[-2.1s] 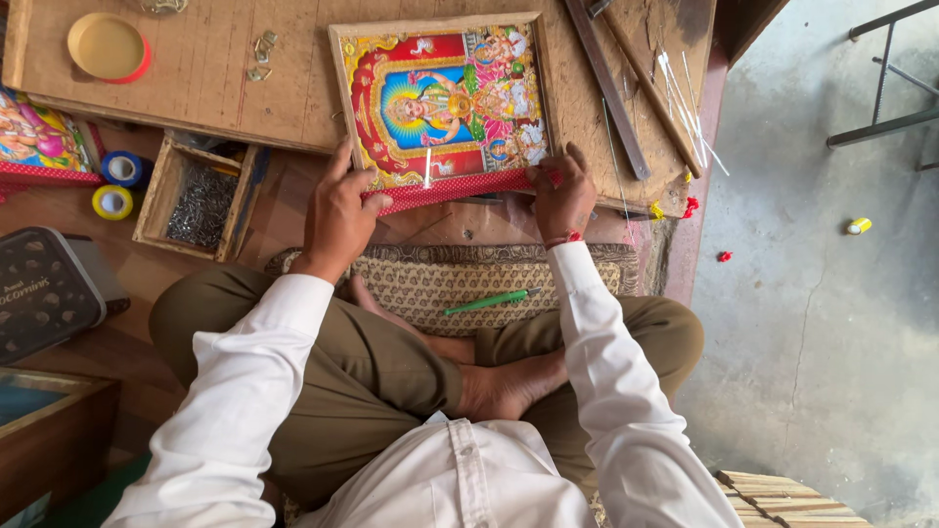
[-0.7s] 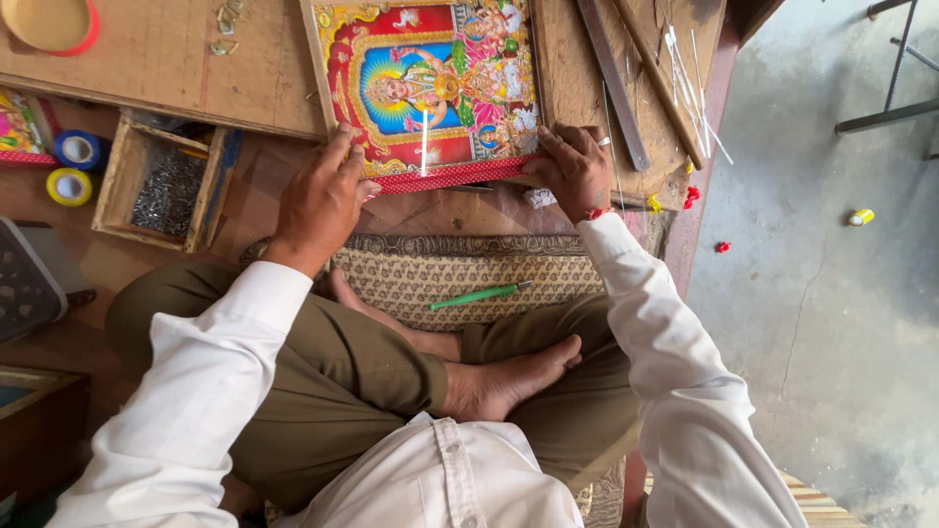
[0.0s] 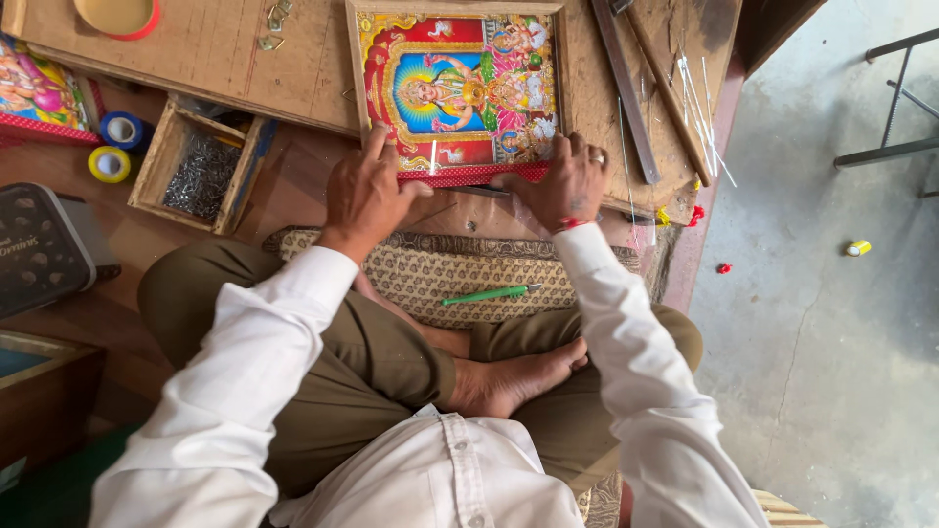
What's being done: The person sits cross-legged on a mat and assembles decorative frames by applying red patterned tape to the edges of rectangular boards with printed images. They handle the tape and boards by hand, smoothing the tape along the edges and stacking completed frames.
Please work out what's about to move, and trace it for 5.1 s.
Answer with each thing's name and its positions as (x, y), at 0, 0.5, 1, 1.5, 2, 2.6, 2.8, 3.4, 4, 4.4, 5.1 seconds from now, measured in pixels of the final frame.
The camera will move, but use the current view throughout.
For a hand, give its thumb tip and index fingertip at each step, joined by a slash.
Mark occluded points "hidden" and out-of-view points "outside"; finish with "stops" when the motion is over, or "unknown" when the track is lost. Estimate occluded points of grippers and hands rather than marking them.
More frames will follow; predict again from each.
wood-framed deity picture: (461, 91) (460, 92) (470, 92) (499, 118) (447, 172) (489, 209) (490, 210) (490, 216) (504, 223) (487, 219) (456, 216)
red patterned tape roll: hidden hidden (378, 188) (439, 260) (512, 246) (620, 225) (618, 228) (616, 237) (617, 234) (619, 234) (587, 227)
left hand: (427, 186)/(390, 146) (441, 184)/(399, 147) (392, 129)/(369, 124) (417, 184)/(376, 154) (405, 160)/(341, 109) (395, 181)/(392, 179) (396, 182)/(392, 182) (389, 174)/(388, 188) (418, 196)/(417, 169) (459, 225)/(481, 194) (583, 241)/(581, 220)
right hand: (495, 181)/(554, 145) (490, 180)/(559, 138) (565, 171)/(572, 171) (536, 168)/(530, 158) (514, 184)/(504, 172) (490, 220)/(498, 187) (498, 200)/(509, 191) (473, 223)/(471, 201) (457, 218)/(455, 194) (611, 221)/(634, 207) (610, 220)/(602, 210)

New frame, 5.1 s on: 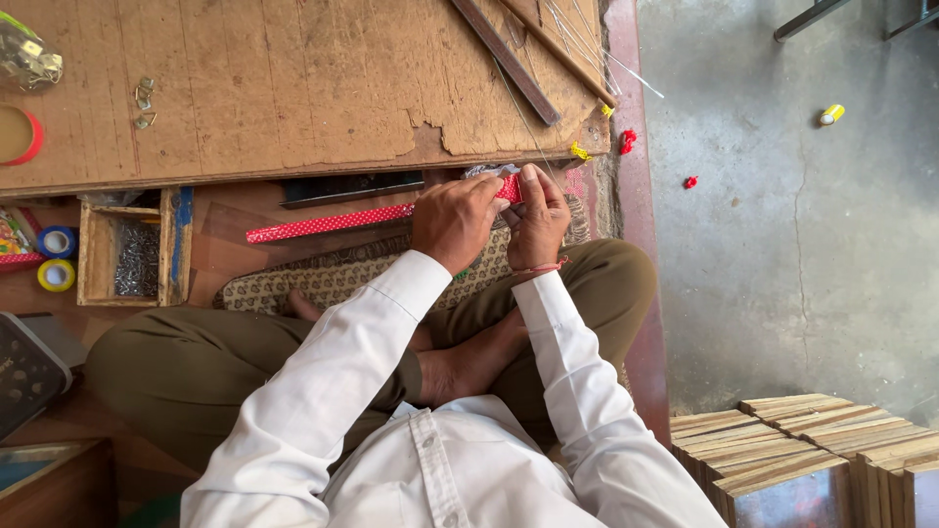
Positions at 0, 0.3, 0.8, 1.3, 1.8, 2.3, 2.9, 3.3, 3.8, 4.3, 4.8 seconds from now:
wood-framed deity picture: (381, 219) (384, 214) (392, 209) (396, 198) (396, 198) (312, 92) (351, 102) stops
red patterned tape roll: (511, 188) (511, 186) (516, 182) (514, 181) (511, 180) (497, 183) (445, 212) (442, 213) (442, 213) (435, 210) (292, 239)
left hand: (504, 202)/(496, 183) (507, 198)/(501, 181) (512, 195)/(503, 179) (489, 185)/(486, 185) (290, 222)/(284, 205) (285, 193)/(270, 171) (305, 168)/(318, 165) (316, 206)/(301, 207) (376, 193)/(382, 194) (441, 244)/(439, 223) (322, 245)/(306, 250)
right hand: (534, 173)/(527, 166) (532, 170)/(529, 161) (538, 166)/(542, 159) (527, 171)/(547, 154) (473, 175)/(501, 132) (422, 106)/(421, 92) (449, 165)/(434, 169) (441, 161)/(428, 169) stops

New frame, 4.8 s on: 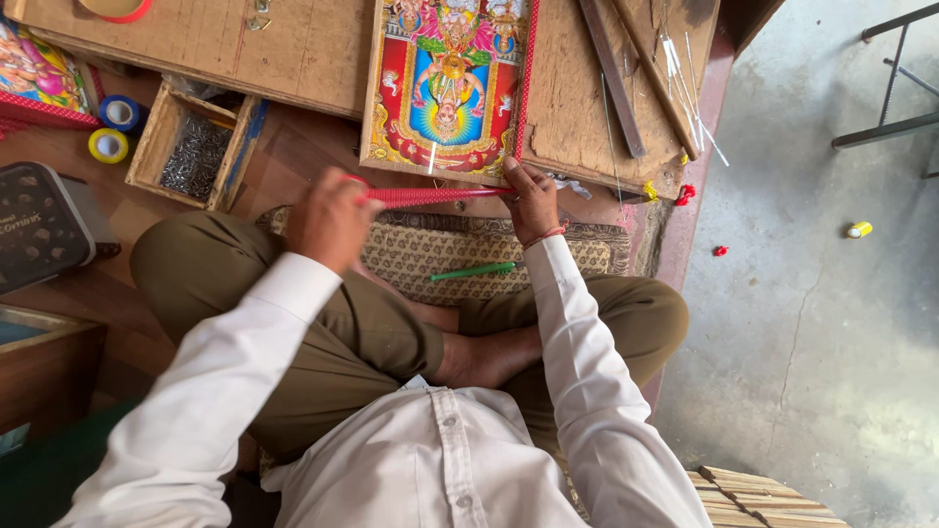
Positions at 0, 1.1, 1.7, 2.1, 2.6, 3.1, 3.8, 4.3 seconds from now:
wood-framed deity picture: (449, 79) (454, 91) (451, 92) (454, 93) (455, 90) (465, 82) (478, 154) (455, 173)
red patterned tape roll: (352, 188) hidden hidden hidden hidden (389, 221) hidden hidden
left hand: (379, 203)/(361, 202) (372, 169)/(361, 162) (372, 167)/(362, 167) (384, 177)/(379, 177) (384, 181)/(381, 183) (406, 190)/(405, 193) (436, 171)/(431, 155) (479, 223)/(474, 196)
right hand: (510, 157)/(500, 161) (515, 188)/(521, 183) (518, 183)/(522, 177) (538, 164)/(544, 159) (397, 175)/(404, 170) (425, 180)/(435, 162) (564, 183)/(550, 164) (532, 182)/(533, 167)

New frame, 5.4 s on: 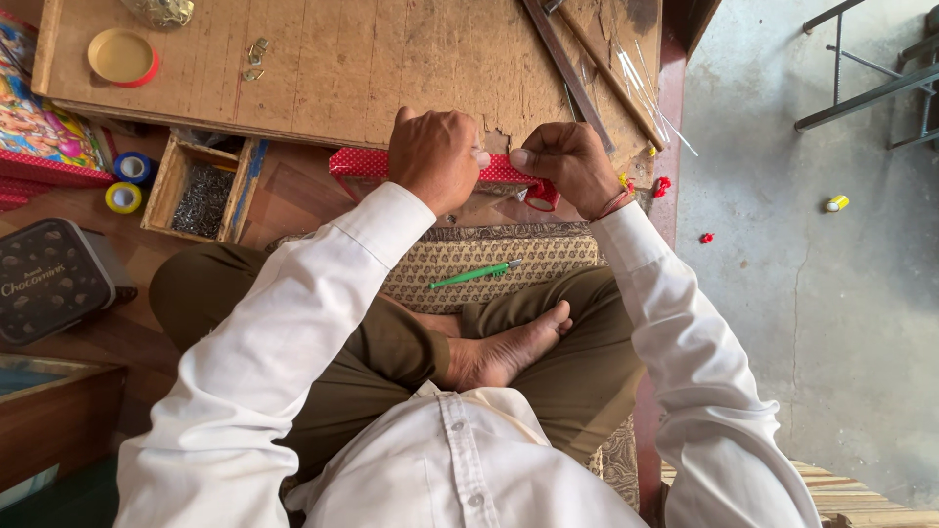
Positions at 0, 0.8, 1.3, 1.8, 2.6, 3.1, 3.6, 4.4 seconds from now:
red patterned tape roll: (541, 195) (548, 166) (552, 168) (542, 166) (545, 170) (556, 168) (556, 176) (549, 156)
left hand: (485, 152)/(469, 158) (471, 129)/(455, 101) (435, 137)/(427, 149) (392, 128)/(377, 111) (370, 132)/(371, 138) (361, 141)/(362, 146) (358, 146)/(360, 151) (351, 141)/(354, 147)
right hand: (514, 159)/(521, 164) (489, 169)/(478, 148) (480, 171)/(475, 152) (456, 162)/(442, 145) (395, 170)/(376, 141) (467, 164)/(476, 136) (438, 154)/(444, 153) (612, 189)/(623, 189)

